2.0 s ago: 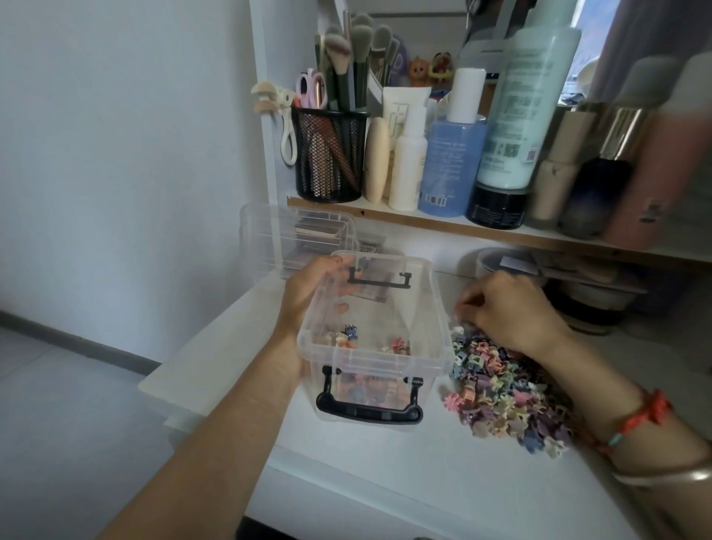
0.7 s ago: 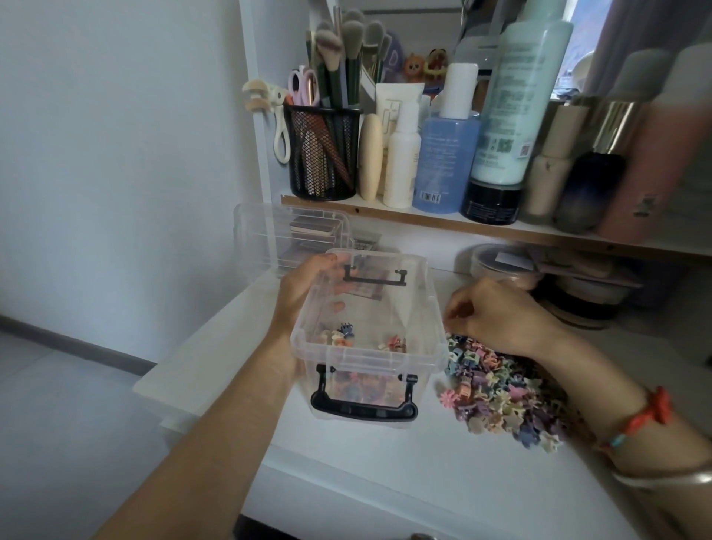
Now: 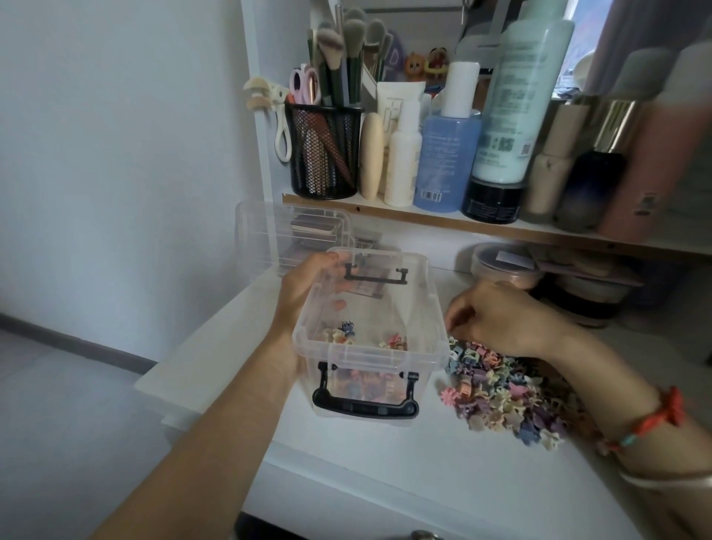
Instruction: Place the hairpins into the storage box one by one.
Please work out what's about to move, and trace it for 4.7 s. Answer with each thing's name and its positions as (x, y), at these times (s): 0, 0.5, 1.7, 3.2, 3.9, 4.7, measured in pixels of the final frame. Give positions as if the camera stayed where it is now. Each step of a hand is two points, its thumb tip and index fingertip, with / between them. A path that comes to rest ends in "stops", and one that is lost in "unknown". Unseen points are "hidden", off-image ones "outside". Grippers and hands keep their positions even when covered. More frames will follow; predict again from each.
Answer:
small dark blue hair clip: (451, 338) (420, 262) hidden hidden hidden hidden
right hand: (452, 325)/(436, 336) (417, 268)/(412, 256) (433, 312)/(427, 310) (439, 312)/(428, 310) (434, 328)/(428, 324) (432, 251)/(431, 228)

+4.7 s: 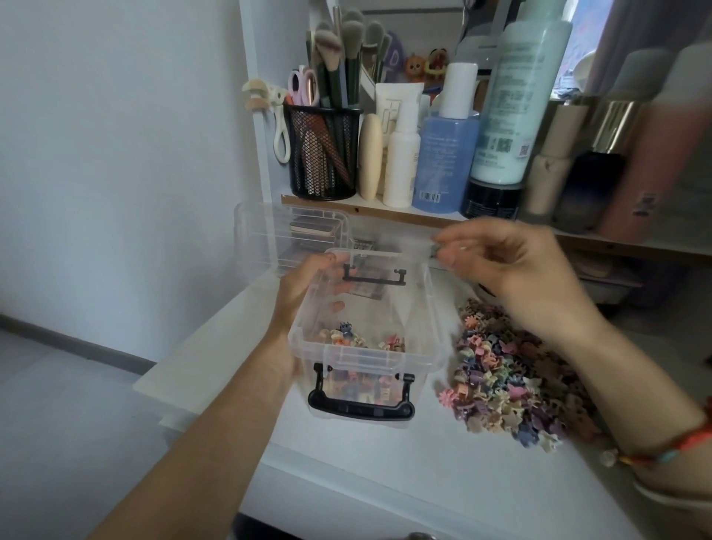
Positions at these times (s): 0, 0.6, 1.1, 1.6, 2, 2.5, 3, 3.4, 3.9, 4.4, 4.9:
pink flower hair clip: (447, 397) (447, 397) (447, 397) (447, 397) (447, 397) (447, 397) (437, 391) (406, 282) hidden hidden hidden
right hand: (430, 252)/(428, 229) (439, 365)/(430, 363) (420, 267)/(411, 228) (434, 276)/(431, 275) (433, 350)/(432, 351) (434, 295)/(437, 290) (420, 402)/(414, 391) (413, 261)/(413, 261) (436, 357)/(433, 355) (451, 360)/(451, 358) (441, 306)/(435, 287)

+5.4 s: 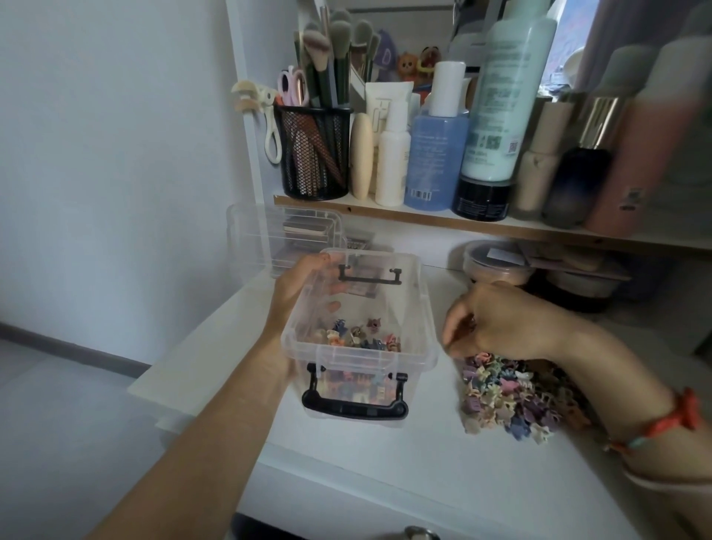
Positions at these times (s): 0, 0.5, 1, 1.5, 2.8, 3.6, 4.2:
small beige hair clip: hidden hidden hidden hidden (449, 322) (402, 303) hidden
small coral hair clip: hidden hidden hidden hidden hidden (462, 329) (401, 297)
left hand: (331, 254)/(348, 257) (329, 256)/(348, 256) (332, 256)/(350, 256) (331, 255)/(350, 255) (334, 255)/(352, 259) (345, 254)/(352, 260) (336, 253)/(354, 256)
right hand: (443, 354)/(439, 355) (438, 307)/(424, 303) (428, 263)/(414, 238) (450, 304)/(438, 312) (439, 261)/(431, 253) (423, 243)/(420, 240) (415, 254)/(408, 250)

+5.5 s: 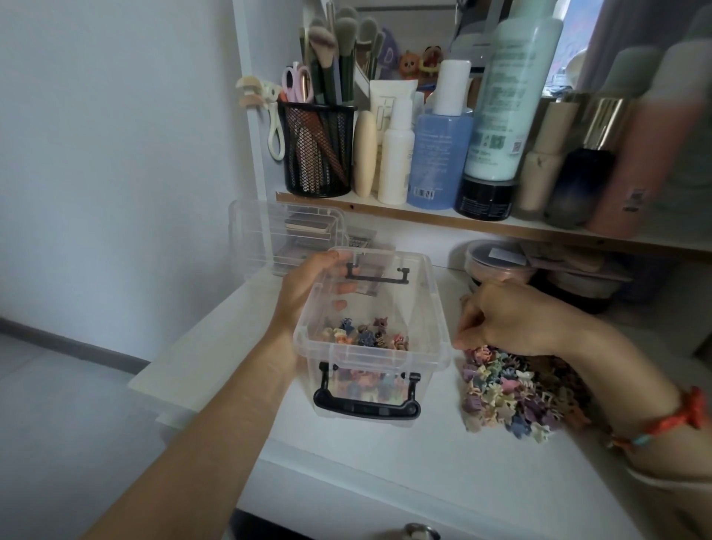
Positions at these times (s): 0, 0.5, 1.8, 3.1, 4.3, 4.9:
small pink hair clip: (458, 343) (395, 316) hidden hidden hidden hidden
left hand: (355, 256)/(358, 257) (339, 250)/(357, 255) stops
right hand: (445, 342)/(448, 342) (411, 262)/(406, 253) (448, 373)/(439, 371) (420, 261)/(416, 246) (431, 273)/(422, 257) (422, 264)/(418, 262)

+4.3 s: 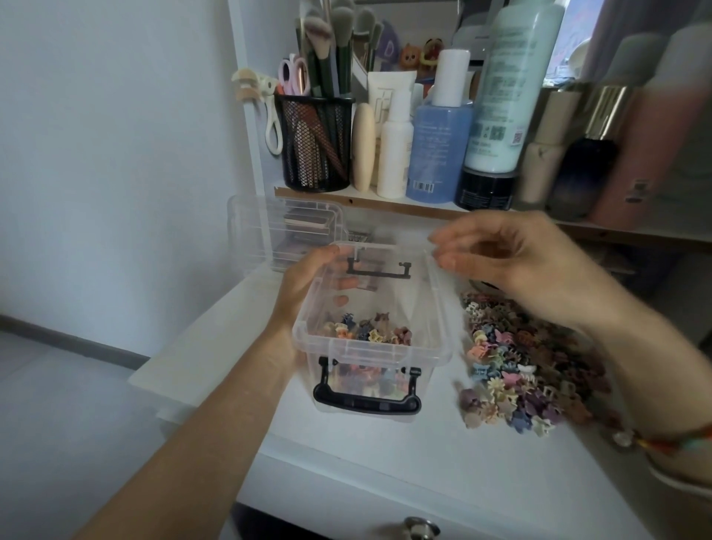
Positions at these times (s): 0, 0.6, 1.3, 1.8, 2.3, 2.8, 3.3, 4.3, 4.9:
clear plastic storage box with black latches: (373, 327) (374, 328) (374, 328) (373, 328) (371, 330) (378, 332) (384, 339) stops
small mauve hair clip: (468, 396) (468, 396) (468, 396) (464, 387) (397, 288) hidden hidden hidden hidden
left hand: (339, 244)/(360, 249) (340, 246)/(360, 250) (340, 245)/(361, 251) (340, 244)/(361, 251) (339, 246)/(360, 249) (339, 247)/(362, 254) (348, 250)/(372, 260) stops
right hand: (429, 266)/(421, 250) (421, 258)/(416, 255) (442, 261)/(442, 255) (457, 405)/(444, 393) (422, 256)/(411, 235) (462, 440)/(451, 424) (459, 288)/(453, 270) (475, 380)/(470, 372) (465, 268)/(446, 242)

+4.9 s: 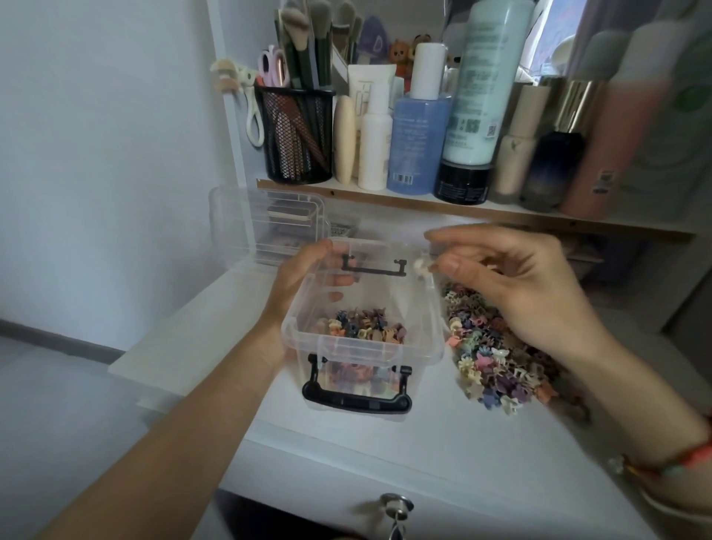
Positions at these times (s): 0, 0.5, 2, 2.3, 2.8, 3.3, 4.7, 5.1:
clear plastic storage box with black latches: (364, 324) (364, 323) (364, 324) (364, 324) (365, 324) (369, 320) (372, 309) (368, 310)
right hand: (432, 253)/(416, 228) (434, 304)/(432, 309) (429, 248)/(434, 242) (443, 272)/(431, 265) (439, 274)/(428, 278) (440, 286)/(423, 284) (437, 226)/(420, 215) (432, 290)/(433, 313)

